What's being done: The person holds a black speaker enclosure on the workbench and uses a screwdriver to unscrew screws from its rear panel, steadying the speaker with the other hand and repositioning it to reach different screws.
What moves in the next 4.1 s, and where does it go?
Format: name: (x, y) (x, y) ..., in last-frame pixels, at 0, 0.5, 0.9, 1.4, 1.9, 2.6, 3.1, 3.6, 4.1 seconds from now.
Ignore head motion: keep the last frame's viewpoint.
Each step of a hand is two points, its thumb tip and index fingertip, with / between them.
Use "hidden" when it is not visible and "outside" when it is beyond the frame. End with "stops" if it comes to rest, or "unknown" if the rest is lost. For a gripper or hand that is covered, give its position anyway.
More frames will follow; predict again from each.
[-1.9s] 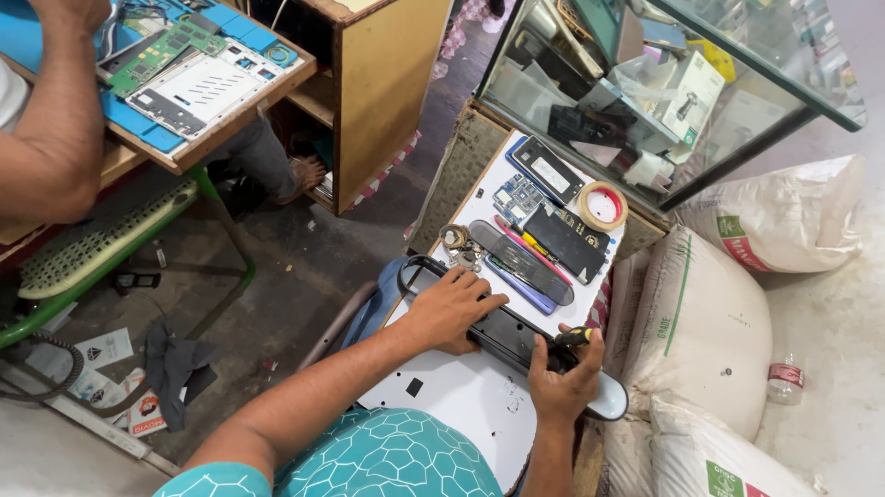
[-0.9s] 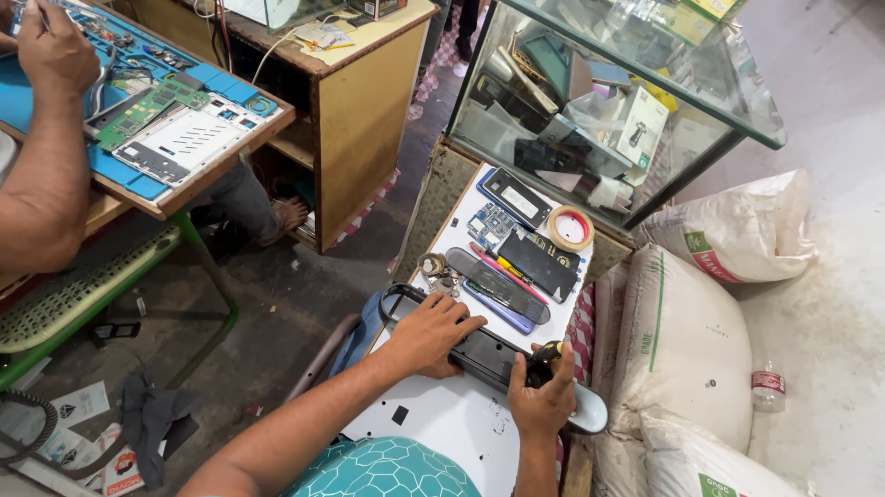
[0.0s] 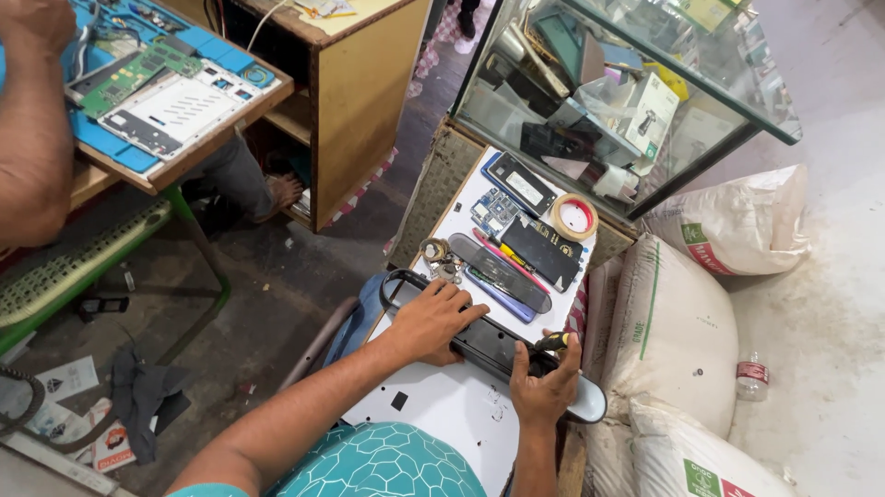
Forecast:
left hand: (455, 362)/(485, 307) (456, 360)/(480, 301) (449, 356)/(454, 293) (433, 351)/(457, 296) stops
right hand: (520, 344)/(572, 336) (530, 348)/(578, 335) (539, 345)/(575, 333) (532, 346)/(574, 346) stops

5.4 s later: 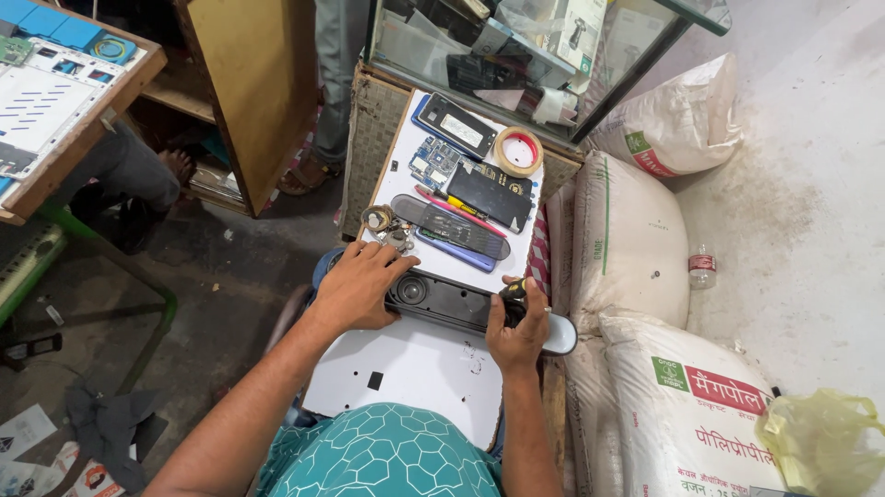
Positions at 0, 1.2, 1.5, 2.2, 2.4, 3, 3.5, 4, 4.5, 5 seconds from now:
right hand: (497, 296)/(528, 281) (480, 292)/(517, 276) (489, 292)/(519, 275) (477, 286)/(515, 273) (483, 291)/(516, 278) (477, 292)/(514, 282) stops

